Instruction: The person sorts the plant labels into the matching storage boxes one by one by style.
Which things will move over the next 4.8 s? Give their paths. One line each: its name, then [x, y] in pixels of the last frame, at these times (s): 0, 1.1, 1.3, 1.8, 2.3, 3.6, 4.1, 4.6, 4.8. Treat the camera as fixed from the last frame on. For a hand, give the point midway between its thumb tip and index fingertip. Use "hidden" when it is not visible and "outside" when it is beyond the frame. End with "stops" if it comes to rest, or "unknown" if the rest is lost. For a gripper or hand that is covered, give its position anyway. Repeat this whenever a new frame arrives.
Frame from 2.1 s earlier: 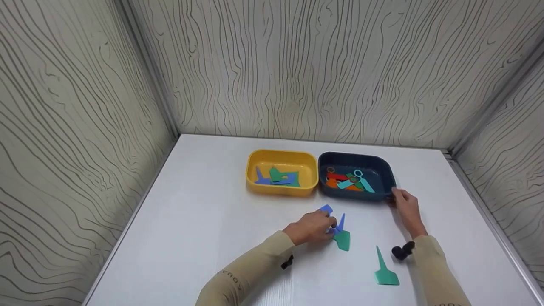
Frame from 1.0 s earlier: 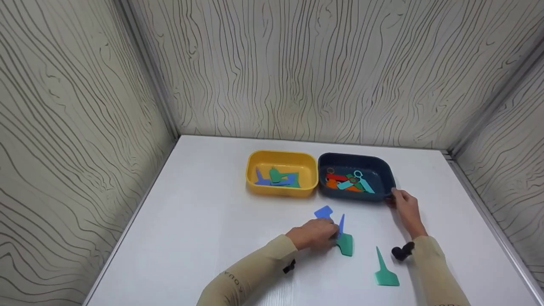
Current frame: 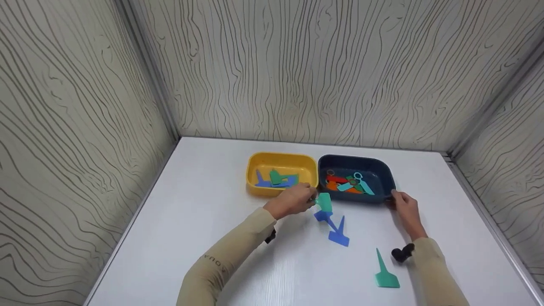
green T-shaped plant label: [324, 202] [301, 181] [300, 186] stops
left hand: [322, 208] [302, 181] [303, 181] [314, 189] [325, 201] [339, 230] stops

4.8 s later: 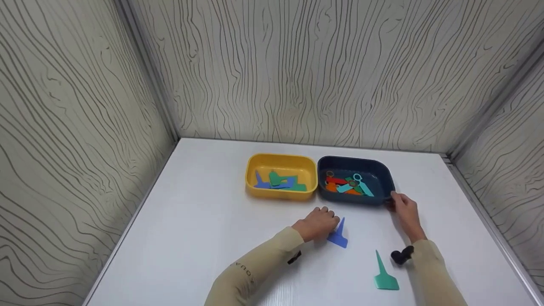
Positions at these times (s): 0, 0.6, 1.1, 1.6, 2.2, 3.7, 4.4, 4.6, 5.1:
blue T-shaped plant label: hidden [309, 236] [308, 223] [304, 206] [288, 179] hidden [270, 184] stops
left hand: [340, 235] [334, 236] [331, 220] [320, 197] [296, 172] [294, 178] [324, 206] [335, 215] [345, 245]

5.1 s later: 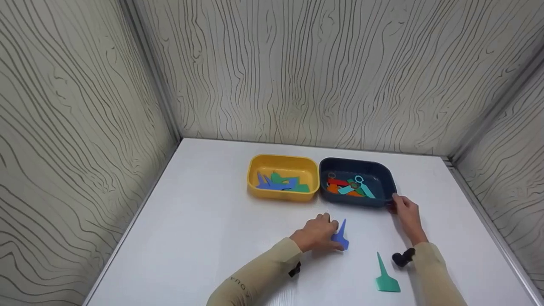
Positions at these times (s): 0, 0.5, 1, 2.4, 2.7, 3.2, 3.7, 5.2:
blue T-shaped plant label: [340, 239] [341, 240] [344, 241] [290, 182] [277, 181] [275, 173] [272, 178] [270, 179]
left hand: [346, 246] [342, 246] [344, 246] [295, 181] [286, 178] [282, 173] [282, 170] [356, 232]

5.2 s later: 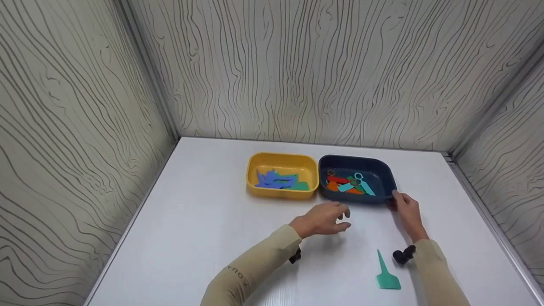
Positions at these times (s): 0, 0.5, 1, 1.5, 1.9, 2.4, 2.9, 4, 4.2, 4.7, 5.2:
green T-shaped plant label: [387, 277] [387, 277] [388, 277] [388, 275] [387, 274] [388, 275] [390, 275] [382, 269] [375, 261] [350, 224] [321, 191]
left hand: [356, 229] [379, 265] [391, 288] [392, 291] [393, 290] [388, 284] [392, 285] [383, 279] [379, 270] [356, 235] [325, 200]

